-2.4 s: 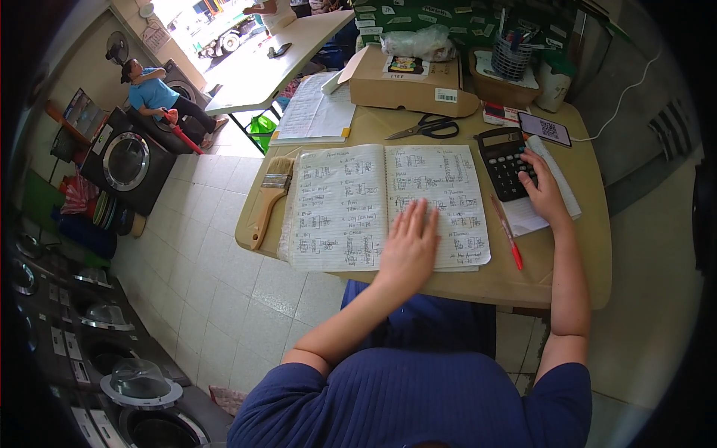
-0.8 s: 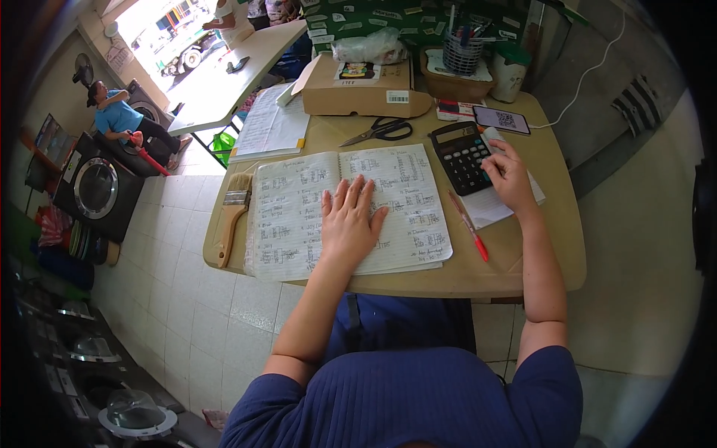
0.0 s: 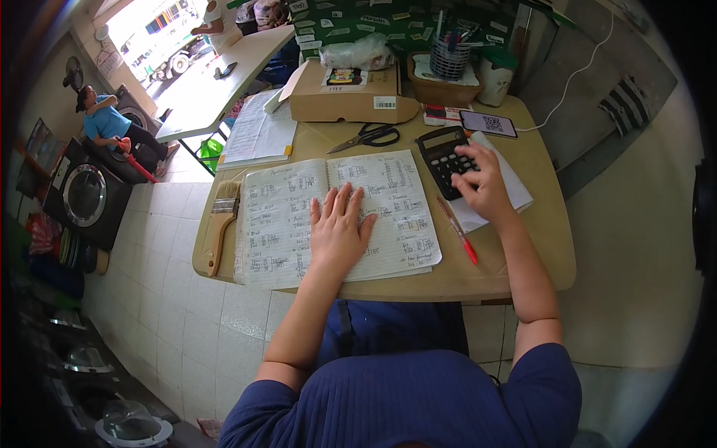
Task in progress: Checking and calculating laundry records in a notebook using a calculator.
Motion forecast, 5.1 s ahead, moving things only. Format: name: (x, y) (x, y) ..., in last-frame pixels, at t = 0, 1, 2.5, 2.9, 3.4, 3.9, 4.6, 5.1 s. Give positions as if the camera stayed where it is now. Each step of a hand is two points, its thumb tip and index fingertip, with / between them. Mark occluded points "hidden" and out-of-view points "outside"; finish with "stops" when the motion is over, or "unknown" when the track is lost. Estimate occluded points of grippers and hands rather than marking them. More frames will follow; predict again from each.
right hand: (456, 176)/(460, 181) (473, 166)/(473, 168) (477, 156)/(474, 164) (489, 151)/(486, 161) (488, 159)/(490, 170) (477, 164)/(480, 174) (481, 164)/(486, 173) (479, 164)/(479, 172)

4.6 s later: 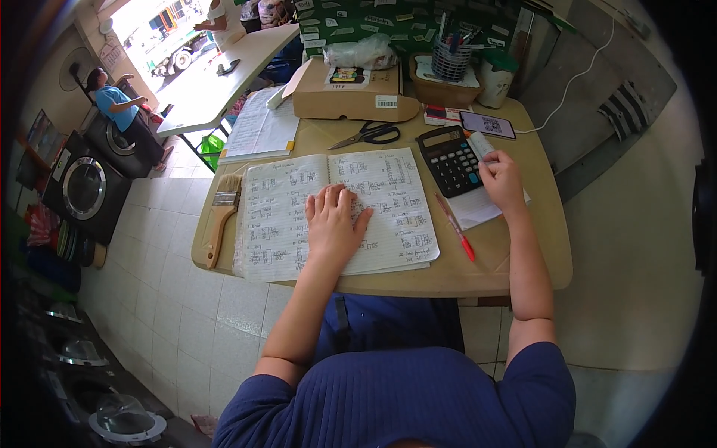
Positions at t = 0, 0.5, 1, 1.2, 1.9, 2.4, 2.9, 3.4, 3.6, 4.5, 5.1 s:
right hand: (480, 164)/(484, 173) (478, 164)/(478, 172) (470, 164)/(476, 172) (467, 165)/(467, 168) (454, 172)/(453, 168) (477, 161)/(481, 171) (470, 161)/(475, 165) (451, 167)/(449, 164) (448, 171)/(447, 166) (473, 164)/(478, 175) (450, 177)/(449, 175)

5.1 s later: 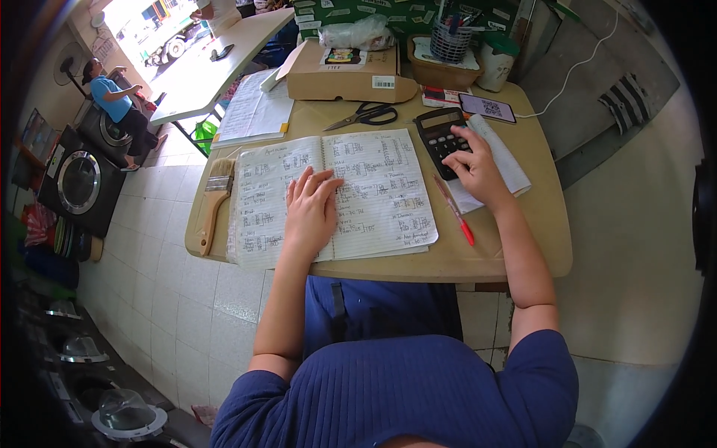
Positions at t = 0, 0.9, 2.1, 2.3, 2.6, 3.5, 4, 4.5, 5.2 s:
right hand: (448, 161)/(448, 159) (476, 149)/(480, 164) (471, 146)/(472, 151) (470, 146)/(468, 151) (451, 152)/(447, 145) (470, 150)/(471, 160) (484, 142)/(481, 148) (475, 150)/(479, 160) (455, 160)/(456, 159)

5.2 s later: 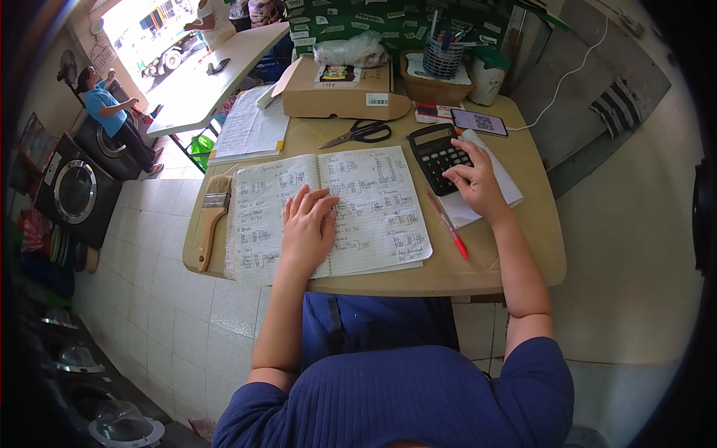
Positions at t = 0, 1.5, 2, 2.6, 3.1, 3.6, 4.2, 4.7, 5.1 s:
right hand: (448, 175)/(449, 173) (443, 173)/(442, 173) (448, 169)/(448, 167) (465, 161)/(470, 173) (454, 164)/(454, 168) (440, 167)/(439, 165) (467, 160)/(472, 171) (458, 159)/(463, 164) (437, 168)/(436, 165)

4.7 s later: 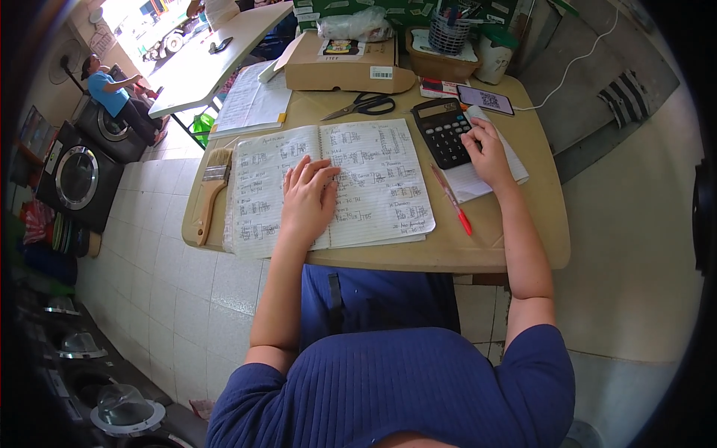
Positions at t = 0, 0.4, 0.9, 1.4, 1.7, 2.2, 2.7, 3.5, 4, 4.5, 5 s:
left hand: (332, 184)/(334, 171) (331, 185)/(333, 171) (343, 191)/(341, 175) (389, 238)/(385, 203) (389, 234)/(389, 210) (389, 225)/(377, 221) (374, 213)/(365, 213) (253, 233)/(232, 220) (300, 210)/(287, 192) (300, 224)/(284, 197) (319, 186)/(287, 169)
right hand: (463, 135)/(467, 141) (441, 143)/(439, 140) (466, 133)/(469, 146) (463, 135)/(469, 149) (456, 139)/(462, 144) (453, 140)/(455, 147) (445, 145)/(452, 151) (448, 144)/(453, 149) (361, 220)/(344, 188) (312, 271)/(287, 235) (448, 137)/(450, 136)

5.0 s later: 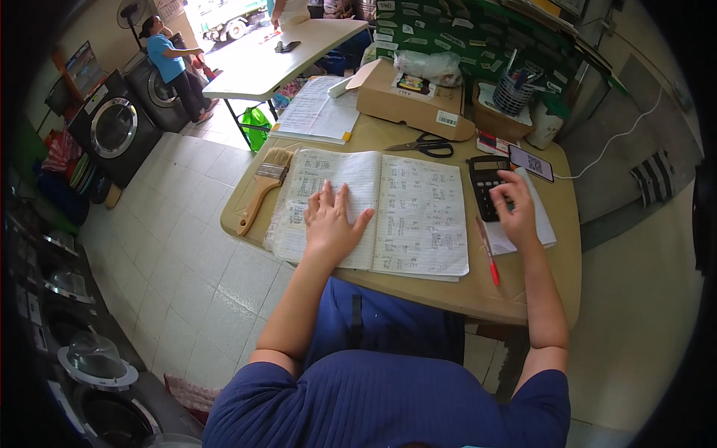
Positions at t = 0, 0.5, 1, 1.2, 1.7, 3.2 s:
left hand: (370, 210)/(341, 186) (362, 203)/(337, 180) (361, 204)/(336, 183) (361, 205)/(336, 183) (361, 219)/(332, 196) (358, 226)/(334, 205)
right hand: (496, 192)/(497, 192) (497, 199)/(495, 199) (490, 196)/(489, 193) (505, 195)/(502, 196) (513, 197)/(513, 210) (495, 205)/(497, 217)

